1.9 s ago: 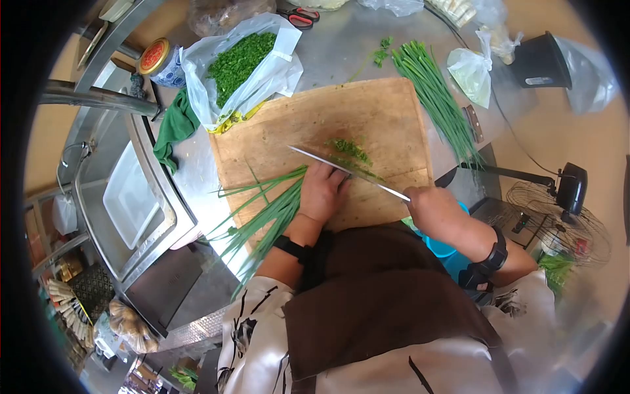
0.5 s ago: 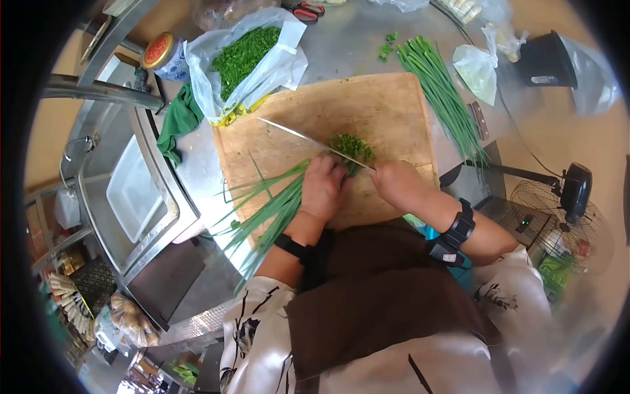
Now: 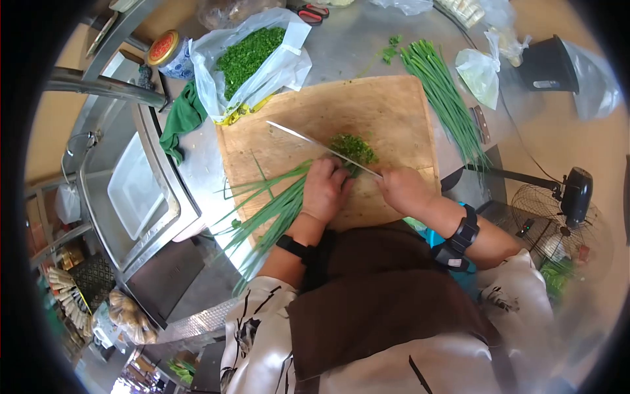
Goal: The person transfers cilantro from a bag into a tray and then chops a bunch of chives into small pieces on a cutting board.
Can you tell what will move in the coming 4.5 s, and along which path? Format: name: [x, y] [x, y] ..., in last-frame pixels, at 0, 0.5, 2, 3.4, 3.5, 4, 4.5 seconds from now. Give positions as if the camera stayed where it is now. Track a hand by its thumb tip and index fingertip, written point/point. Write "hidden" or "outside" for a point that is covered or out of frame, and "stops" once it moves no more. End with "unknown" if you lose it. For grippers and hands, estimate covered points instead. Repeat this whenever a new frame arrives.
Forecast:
steel cleaver with wooden handle: [333, 152] [333, 155] [353, 173] [328, 152] [329, 155] [352, 172] [347, 175]
left hand: [350, 182]/[346, 174] [349, 181]/[346, 175] [348, 184]/[344, 177] [346, 204]/[336, 190] [346, 201]/[338, 190] [344, 197]/[337, 186] [342, 198]/[337, 193]
right hand: [377, 183]/[386, 185] [377, 186]/[387, 187] [399, 203]/[408, 204] [372, 184]/[379, 181] [372, 185]/[378, 182] [406, 203]/[409, 203] [396, 204]/[399, 200]

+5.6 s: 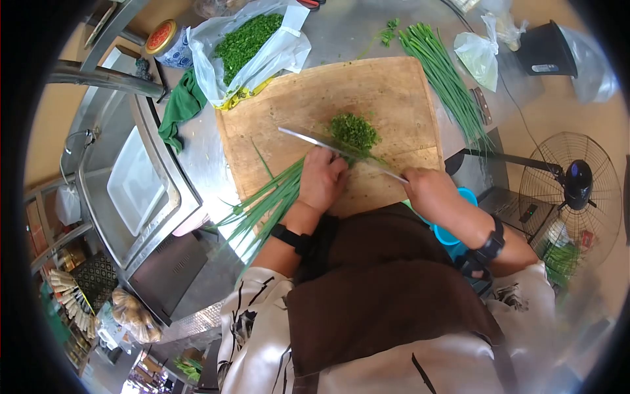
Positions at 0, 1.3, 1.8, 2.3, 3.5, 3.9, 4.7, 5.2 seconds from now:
steel cleaver with wooden handle: [348, 153] [353, 158] [343, 149] [326, 142] [349, 164] [339, 158] [345, 164] [348, 169]
bunch of green chives: [283, 188] [284, 190] [284, 189] [284, 189] [278, 197] stops
right hand: [404, 184]/[408, 182] [405, 188]/[413, 188] [398, 182]/[400, 181] [372, 171]/[378, 171] [405, 196]/[407, 192] [393, 187]/[400, 185] [398, 194]/[404, 193] [401, 199]/[408, 199]

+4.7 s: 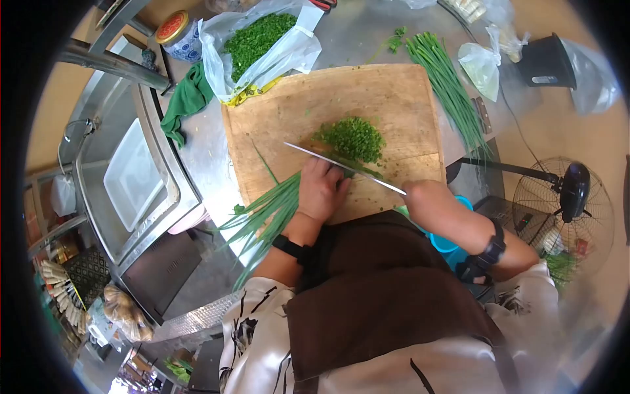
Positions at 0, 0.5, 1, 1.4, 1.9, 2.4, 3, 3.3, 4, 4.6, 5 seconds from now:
steel cleaver with wooden handle: [351, 166] [355, 171] [347, 162] [326, 154] [320, 154] [333, 160] [333, 142] [352, 133] [367, 158] [360, 158] [336, 143]
left hand: [346, 182]/[340, 177] [347, 182]/[341, 177] [344, 184]/[339, 178] [344, 184]/[339, 178] [345, 183]/[340, 177] [344, 184]/[339, 177] [342, 193]/[336, 186] [352, 173]/[348, 168] [353, 170]/[354, 156] [353, 169]/[350, 164] [352, 171]/[349, 167]
right hand: [403, 197]/[408, 197] [406, 202]/[412, 202] [397, 194]/[404, 194] [378, 184]/[382, 184] [371, 183]/[378, 183] [379, 192]/[388, 192] [380, 172]/[385, 171] [396, 166]/[403, 168] [427, 190]/[428, 188] [417, 187]/[420, 184] [386, 168]/[391, 167]

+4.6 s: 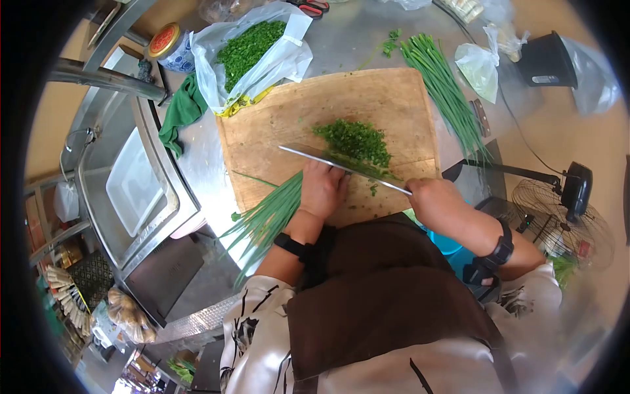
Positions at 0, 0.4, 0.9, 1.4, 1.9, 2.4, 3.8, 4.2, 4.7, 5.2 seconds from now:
steel cleaver with wooden handle: [351, 167] [328, 152] [320, 154] [330, 161] [348, 170] [346, 174] [326, 166] [345, 176] [336, 163] [320, 161]
right hand: [408, 196]/[412, 193] [378, 177]/[383, 176] [379, 182]/[381, 179] [386, 186]/[390, 185] [400, 197]/[402, 196] [399, 201]/[405, 200] [387, 193]/[387, 189] [402, 202]/[406, 199] [389, 191]/[392, 187] [376, 188]/[376, 184]

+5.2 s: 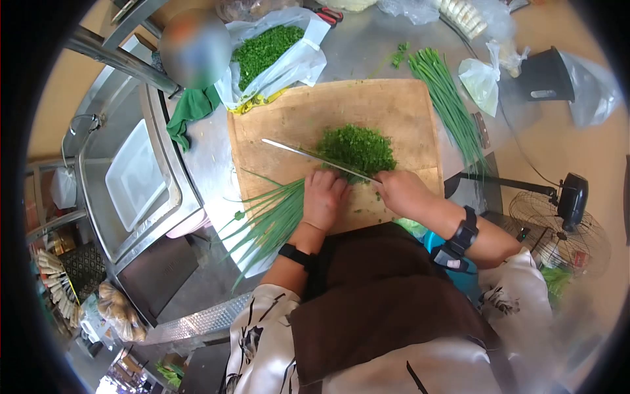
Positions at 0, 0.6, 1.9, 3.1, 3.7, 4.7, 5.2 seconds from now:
steel cleaver with wooden handle: [330, 163] [334, 162] [367, 125] [373, 125] [370, 126] [352, 149] [354, 169]
bunch of green chives: [285, 207] [285, 206] [332, 191] [316, 190] [307, 194] [301, 196] [299, 196]
left hand: [347, 190]/[344, 184] [348, 189]/[344, 184] [332, 158]/[321, 155] [349, 182]/[349, 179] [353, 180]/[350, 177] [351, 182]/[348, 178] [351, 179]/[352, 169]
right hand: [383, 191]/[383, 187] [380, 191]/[385, 190] [406, 148]/[416, 139] [378, 176]/[380, 175] [417, 155]/[417, 146] [402, 192]/[400, 180] [403, 208]/[404, 201]

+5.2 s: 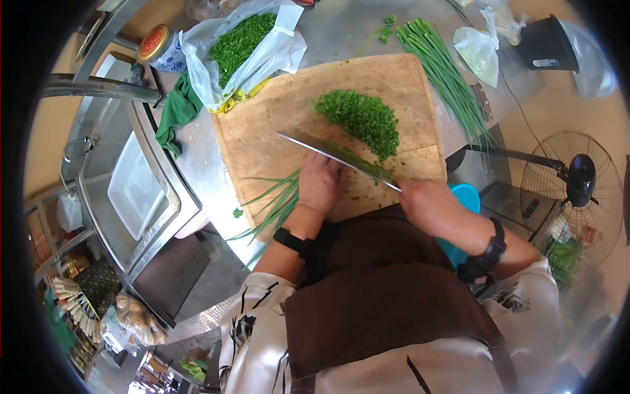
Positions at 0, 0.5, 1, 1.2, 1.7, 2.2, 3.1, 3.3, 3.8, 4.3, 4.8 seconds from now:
steel cleaver with wooden handle: [345, 158] [346, 162] [331, 147] [346, 163] [344, 161] [330, 153] [309, 149] [321, 142] [313, 147] [306, 148] [320, 147]
left hand: [344, 167]/[344, 156] [343, 168]/[341, 162] [342, 170]/[340, 165] [343, 168]/[342, 158] [342, 169]/[340, 163] [341, 172]/[338, 167] stops
right hand: [400, 195]/[400, 187] [407, 195]/[406, 188] [389, 180]/[392, 177] [404, 196]/[404, 191] [400, 192]/[403, 187] [386, 184]/[389, 181] [368, 175]/[372, 172] [375, 171]/[378, 167] [368, 172]/[374, 172] [364, 171]/[368, 172] [369, 175]/[377, 176]

